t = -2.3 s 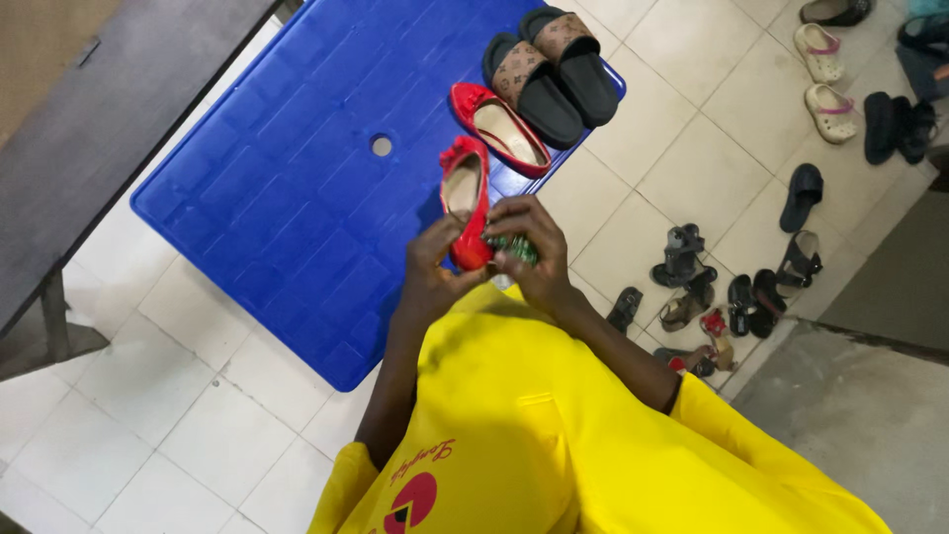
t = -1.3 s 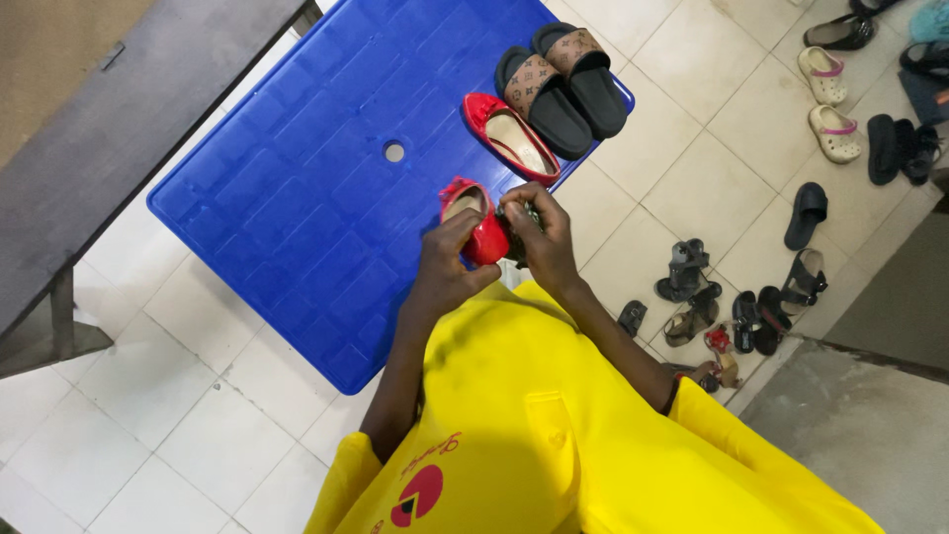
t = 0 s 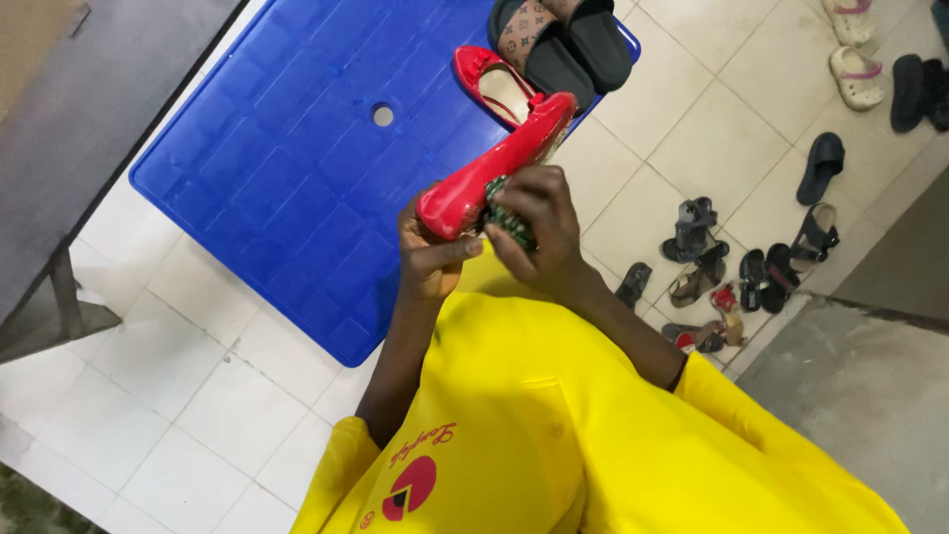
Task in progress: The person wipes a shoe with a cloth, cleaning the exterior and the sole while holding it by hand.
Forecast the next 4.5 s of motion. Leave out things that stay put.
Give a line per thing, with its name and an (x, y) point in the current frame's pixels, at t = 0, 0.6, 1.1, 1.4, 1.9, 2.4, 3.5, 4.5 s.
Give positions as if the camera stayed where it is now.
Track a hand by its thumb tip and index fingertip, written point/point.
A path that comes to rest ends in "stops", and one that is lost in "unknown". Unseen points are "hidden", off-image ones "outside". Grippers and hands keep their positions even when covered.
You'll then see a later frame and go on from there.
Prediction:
red flat shoe with bow: (495, 166) (493, 182) (514, 188) (519, 193) (512, 200) (506, 191) (478, 191) (470, 229)
green patterned cloth: (507, 214) (526, 195) (538, 208) (553, 199) (551, 202) (519, 226) (503, 239) (510, 231)
left hand: (479, 248)/(460, 194) (481, 260)/(468, 206) (473, 230)/(485, 198) (478, 237)/(487, 212) (469, 258)/(473, 233) (461, 261)/(465, 236) (423, 223)/(471, 225) (453, 215)/(454, 240)
right hand: (506, 213)/(515, 183) (518, 197)/(522, 166) (528, 204)/(531, 179) (536, 206)/(557, 180) (546, 194)/(553, 172) (510, 227)/(511, 209) (489, 226)/(485, 212) (499, 231)/(489, 218)

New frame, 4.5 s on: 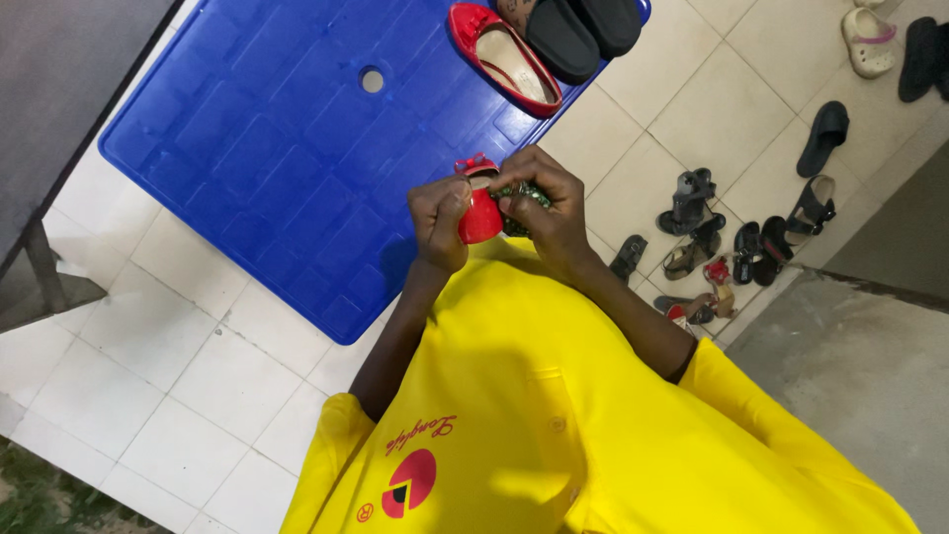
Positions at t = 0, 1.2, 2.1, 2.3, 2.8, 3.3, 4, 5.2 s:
red flat shoe with bow: (477, 202) (476, 212) (465, 203) (465, 173) (479, 188) (465, 178) (481, 180) (463, 196)
green patterned cloth: (520, 205) (520, 191) (520, 211) (527, 213) (569, 178) (560, 164) (572, 175) (542, 174)
left hand: (460, 187)/(460, 213) (447, 221)/(446, 203) (482, 184)/(466, 179) (500, 211)/(478, 185) (520, 231)/(485, 181) (512, 197)/(467, 183) (512, 192)/(474, 192) (502, 196)/(478, 161)
right hand: (508, 204)/(498, 190) (515, 195)/(513, 173) (515, 210)/(502, 193) (519, 213)/(511, 199) (557, 180)/(552, 167) (545, 149)/(537, 136) (567, 153)/(556, 144) (524, 180)/(527, 161)

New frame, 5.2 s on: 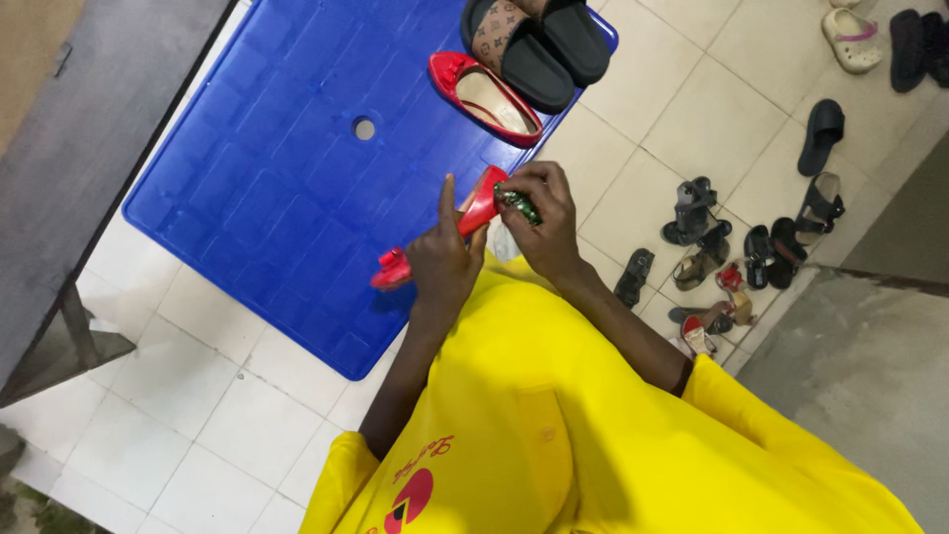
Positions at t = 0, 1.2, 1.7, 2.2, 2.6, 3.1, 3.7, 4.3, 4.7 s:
red flat shoe with bow: (448, 230) (460, 222) (442, 230) (456, 224) (460, 223) (436, 242) (438, 234) (460, 218) (468, 216)
green patterned cloth: (517, 203) (538, 199) (536, 207) (534, 214) (557, 200) (542, 205) (523, 211) (549, 181) (547, 181)
left hand: (485, 227)/(458, 196) (493, 226)/(475, 204) (493, 225)/(478, 199) (497, 236)/(482, 212) (498, 234)/(488, 211) (488, 231)/(479, 210) (489, 236)/(478, 208) (468, 230)/(465, 217) (463, 232)/(466, 219)
right hand: (501, 210)/(501, 193) (521, 186)/(519, 174) (494, 208)/(493, 190) (542, 166)/(525, 155) (547, 177)/(536, 157) (486, 229)/(480, 206) (493, 217)/(494, 187) (516, 182)/(526, 157) (538, 162)/(520, 149)

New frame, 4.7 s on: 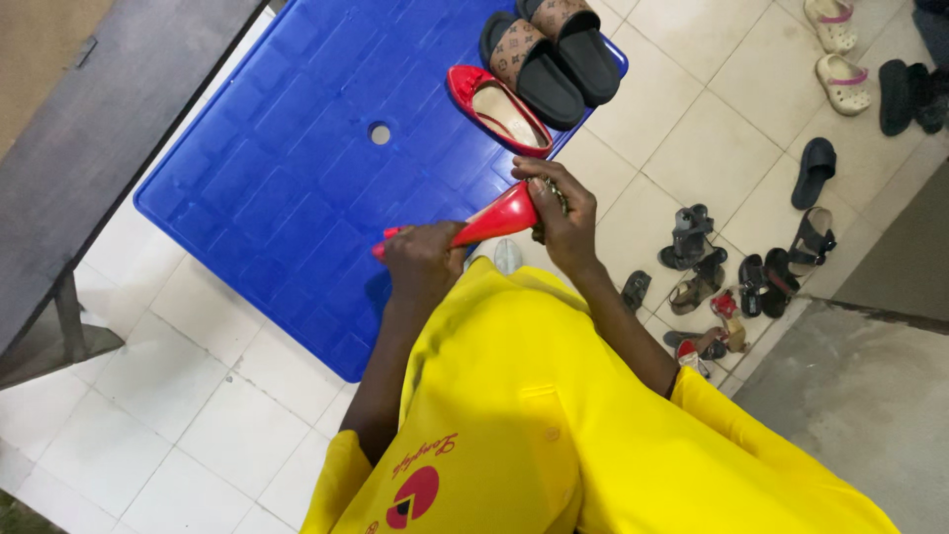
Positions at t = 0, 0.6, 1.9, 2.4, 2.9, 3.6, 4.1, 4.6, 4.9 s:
red flat shoe with bow: (469, 225) (472, 228) (457, 222) (462, 218) (449, 217) (452, 227) (458, 225) (452, 212) (448, 212)
green patterned cloth: (547, 196) (547, 210) (511, 217) (553, 178) hidden hidden hidden hidden hidden
left hand: (463, 240)/(467, 227) (468, 241)/(467, 233) (477, 226)/(467, 212) (472, 229)/(467, 215) (462, 228)/(464, 216) (468, 232)/(460, 223) (472, 235)/(463, 224) (465, 221)/(455, 214) (461, 221)/(454, 212)
right hand: (539, 176)/(523, 164) (568, 174)/(539, 164) (505, 198)/(506, 166) (537, 176)/(552, 141) (513, 199)/(508, 183) (494, 215)/(489, 200) (520, 187)/(513, 170) (510, 199)/(504, 181) (516, 193)/(509, 174)

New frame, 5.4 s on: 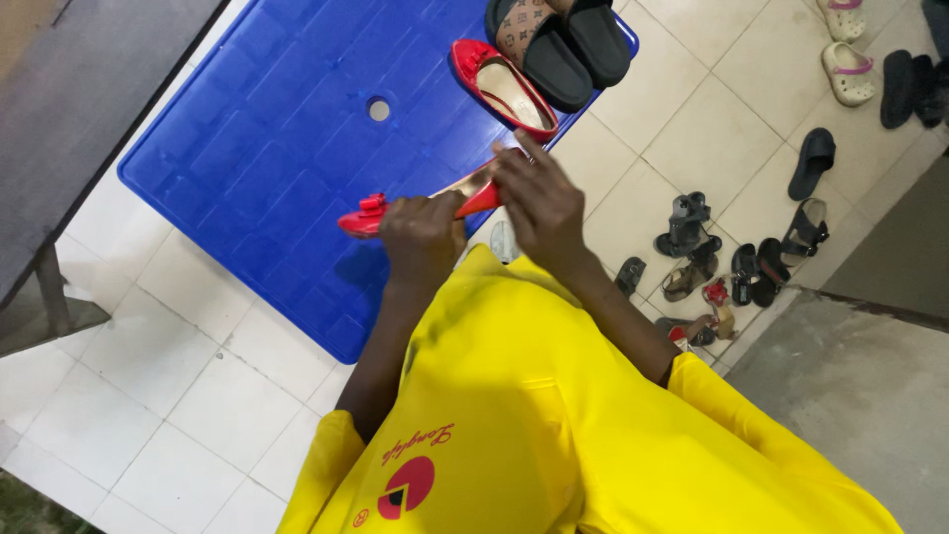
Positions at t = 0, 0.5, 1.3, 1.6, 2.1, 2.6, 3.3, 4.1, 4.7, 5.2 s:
red flat shoe with bow: (440, 202) (438, 210) (460, 196) (457, 200) (448, 201) (461, 203) (460, 195) (465, 196) (474, 194) (474, 185)
green patterned cloth: hidden hidden (544, 151) (538, 159) (509, 164) (540, 142) (527, 140) (535, 148) (542, 154) (545, 161)
left hand: (455, 208)/(458, 198) (462, 220)/(463, 208) (476, 213)/(455, 207) (470, 212)/(454, 202) (462, 215)/(453, 207) (467, 218)/(456, 210) (469, 210)/(453, 205) (478, 206)/(458, 200) (483, 208)/(460, 203) (474, 209)/(452, 204)
right hand: (506, 181)/(499, 160) (505, 194)/(496, 176) (529, 163)/(551, 121) (526, 166)/(528, 143) (525, 175)/(519, 146) (537, 149)/(528, 133) (526, 148)/(519, 133) (532, 147)/(523, 132) (532, 151)/(525, 136) (545, 143)/(540, 126)

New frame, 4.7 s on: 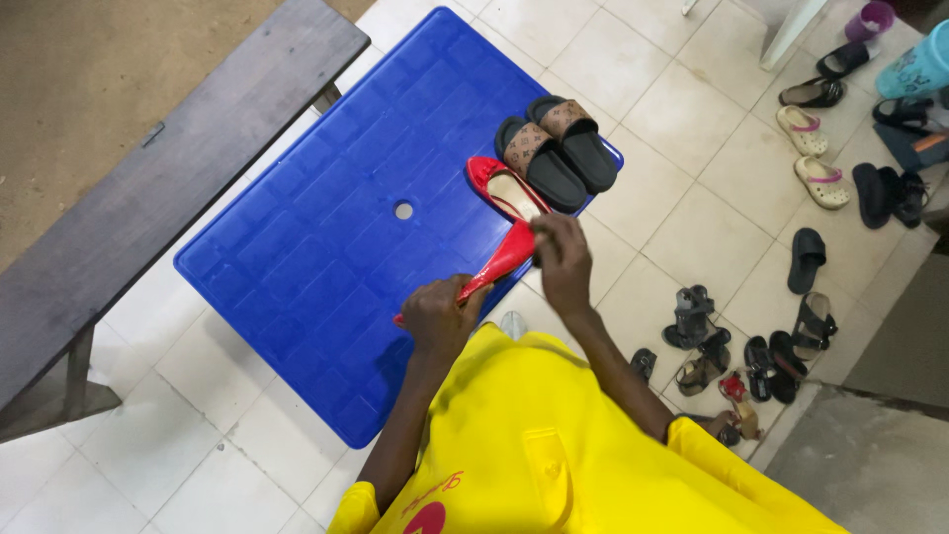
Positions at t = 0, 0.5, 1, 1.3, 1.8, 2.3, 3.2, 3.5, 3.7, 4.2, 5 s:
red flat shoe with bow: (480, 276) (481, 268) (496, 269) (488, 275) (487, 263) (483, 272) (486, 270) (484, 273) (490, 272) (496, 289) (485, 276)
green patterned cloth: (540, 243) (542, 249) (561, 270) (568, 260) (522, 261) (553, 237) (560, 239) (541, 252) (536, 264) (559, 283) (544, 267)
left hand: (489, 288)/(468, 284) (480, 289)/(461, 284) (481, 292)/(469, 284) (484, 297)/(480, 286) (493, 285)/(483, 276) (498, 290)/(486, 279) (489, 294)/(480, 285) (492, 291)/(487, 281) (496, 294)/(489, 285) (493, 304)/(483, 299) (481, 301)/(478, 291)
right hand: (531, 241)/(524, 228) (542, 235)/(537, 221) (568, 240)/(552, 228) (561, 250)/(558, 236) (514, 281)/(507, 267) (524, 260)/(523, 246) (542, 253)/(539, 238) (521, 262)/(520, 253) (522, 280)/(514, 268) (565, 262)/(557, 244) (544, 248)/(534, 235)

